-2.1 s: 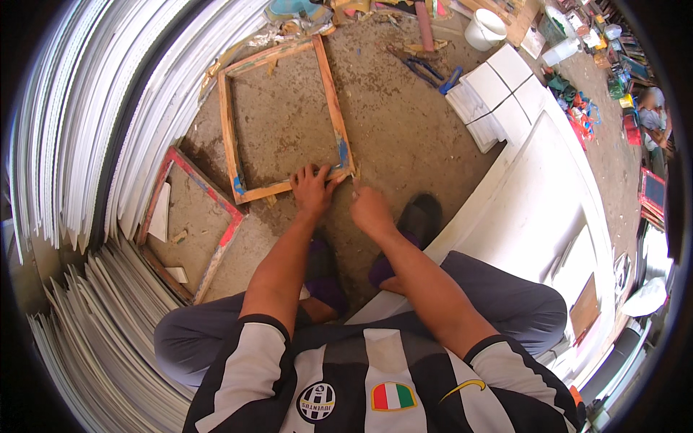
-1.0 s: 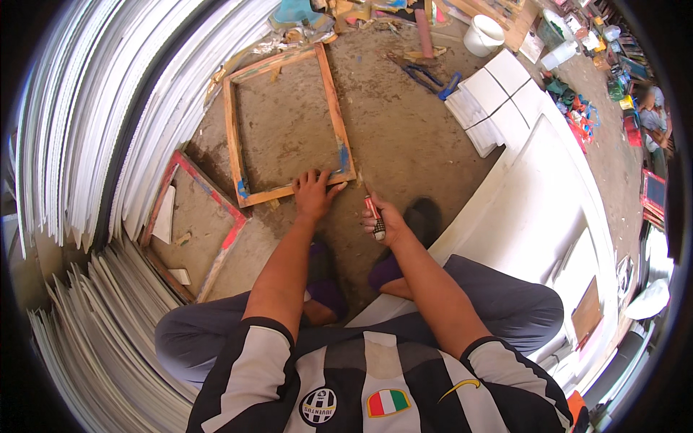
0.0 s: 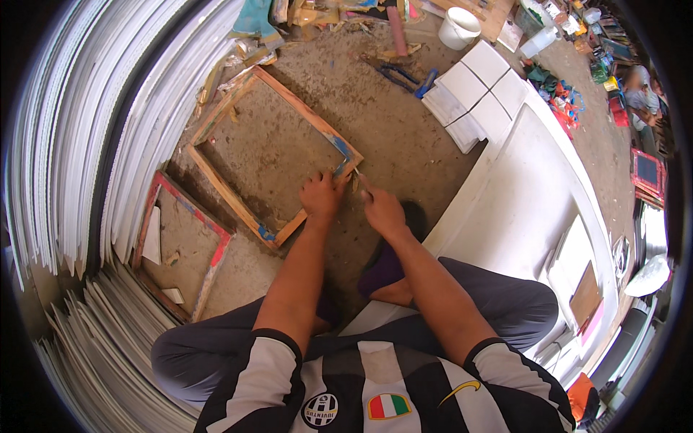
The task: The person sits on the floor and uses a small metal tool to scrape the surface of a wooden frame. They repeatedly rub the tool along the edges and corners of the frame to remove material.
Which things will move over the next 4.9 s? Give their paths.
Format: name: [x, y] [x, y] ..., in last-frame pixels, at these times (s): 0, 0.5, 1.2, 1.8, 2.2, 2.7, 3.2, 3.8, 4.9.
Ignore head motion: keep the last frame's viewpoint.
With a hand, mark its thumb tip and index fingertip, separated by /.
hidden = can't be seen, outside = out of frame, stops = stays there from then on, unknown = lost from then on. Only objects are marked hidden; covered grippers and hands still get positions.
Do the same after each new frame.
small metal scraping tool with red and black handle: [366, 188] [363, 188] [362, 180] [361, 185] [359, 184] [370, 198] [359, 187] [356, 177] [358, 187]
right hand: [365, 194]/[362, 176] [363, 190]/[358, 177] [361, 184]/[361, 175] [354, 183]/[357, 171] [353, 182]/[354, 169] [364, 181]/[356, 175] [357, 191]/[355, 177] [353, 185]/[352, 184] [352, 187]/[351, 174]

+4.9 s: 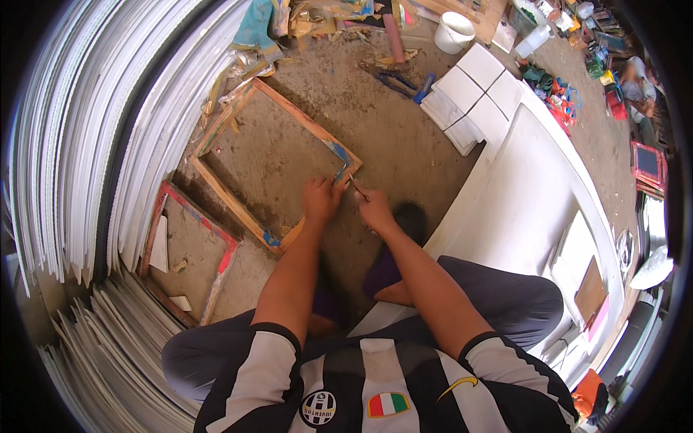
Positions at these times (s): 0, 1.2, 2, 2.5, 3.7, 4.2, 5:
small metal scraping tool with red and black handle: [361, 193] [352, 194] [358, 211] [352, 201] [352, 208] [355, 196] [350, 189]

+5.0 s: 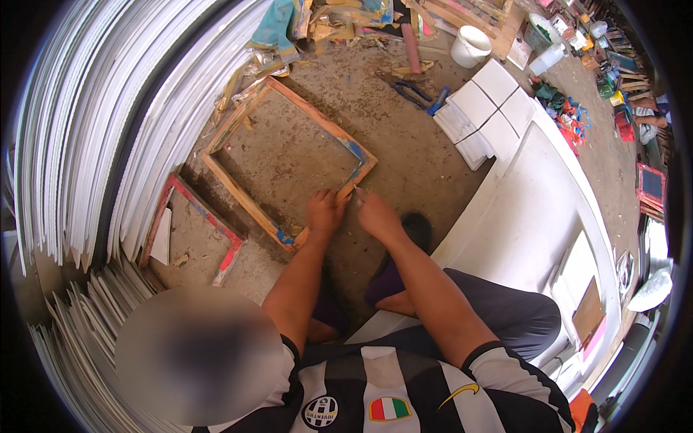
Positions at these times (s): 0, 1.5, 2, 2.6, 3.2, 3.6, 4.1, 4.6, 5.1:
small metal scraping tool with red and black handle: [360, 196] [362, 211] [356, 211] [347, 210] [361, 221] [361, 203] stops
right hand: [360, 204]/[359, 194] [360, 207]/[356, 196] [354, 214]/[352, 199] [349, 214]/[348, 202] [357, 206]/[348, 204] [362, 208]/[359, 191] [363, 203]/[359, 188] stops

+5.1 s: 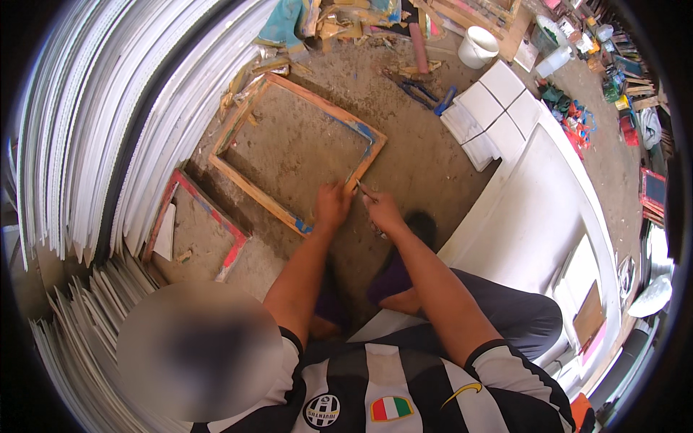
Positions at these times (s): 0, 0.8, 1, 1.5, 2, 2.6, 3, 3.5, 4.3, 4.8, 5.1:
small metal scraping tool with red and black handle: [367, 199] [362, 192] [371, 212] [376, 210] [367, 199] [358, 197] [365, 199] [368, 214] [353, 201] [358, 204] [367, 219]
left hand: [353, 193]/[344, 180] [354, 194]/[345, 181] [354, 193]/[345, 181] [355, 193]/[344, 181] [354, 193]/[342, 183] [352, 194]/[343, 183] [352, 193]/[342, 181] [350, 202]/[339, 186] [345, 204]/[335, 192] stops
right hand: [366, 197]/[363, 189] [364, 196]/[363, 180] [365, 197]/[362, 188] [374, 195]/[365, 188] [366, 203]/[363, 189] [361, 202]/[360, 192] [362, 201]/[359, 187] [364, 204]/[361, 192] [356, 208]/[356, 195] [357, 208]/[356, 193] [366, 202]/[357, 199]

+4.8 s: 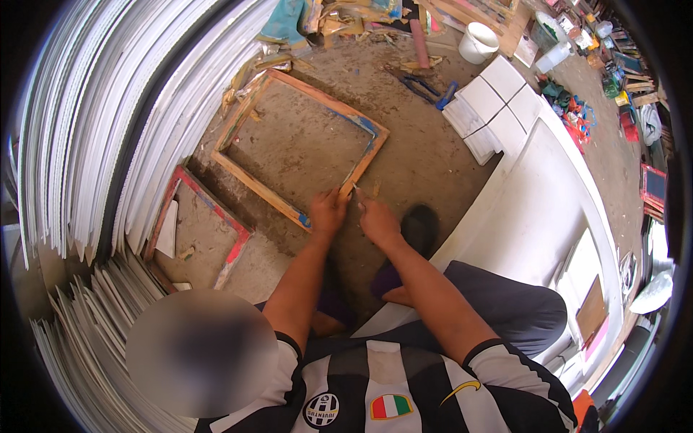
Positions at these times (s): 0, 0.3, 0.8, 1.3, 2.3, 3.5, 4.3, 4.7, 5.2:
small metal scraping tool with red and black handle: [360, 199] [369, 214] [361, 203] [351, 202] [370, 204] [360, 199] [366, 205] [364, 202] [357, 204]

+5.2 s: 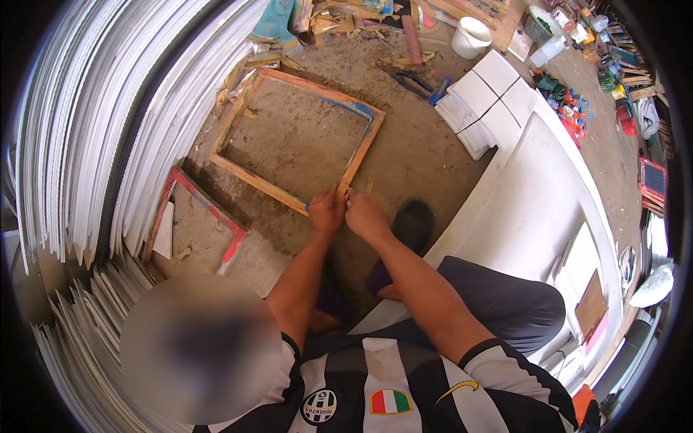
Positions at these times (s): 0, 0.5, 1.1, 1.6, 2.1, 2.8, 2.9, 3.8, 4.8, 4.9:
small metal scraping tool with red and black handle: [350, 200] [353, 199] [349, 197] [355, 202] [355, 205] [345, 202] [347, 202] [367, 215] [358, 194] [356, 193]
right hand: [351, 202]/[349, 189] [354, 205]/[353, 191] [352, 205]/[350, 193] [351, 197]/[347, 188] [353, 208]/[350, 194] [349, 213]/[351, 210] [348, 209]/[349, 205] [363, 201]/[354, 197] [360, 203]/[360, 191] [359, 203]/[360, 192]

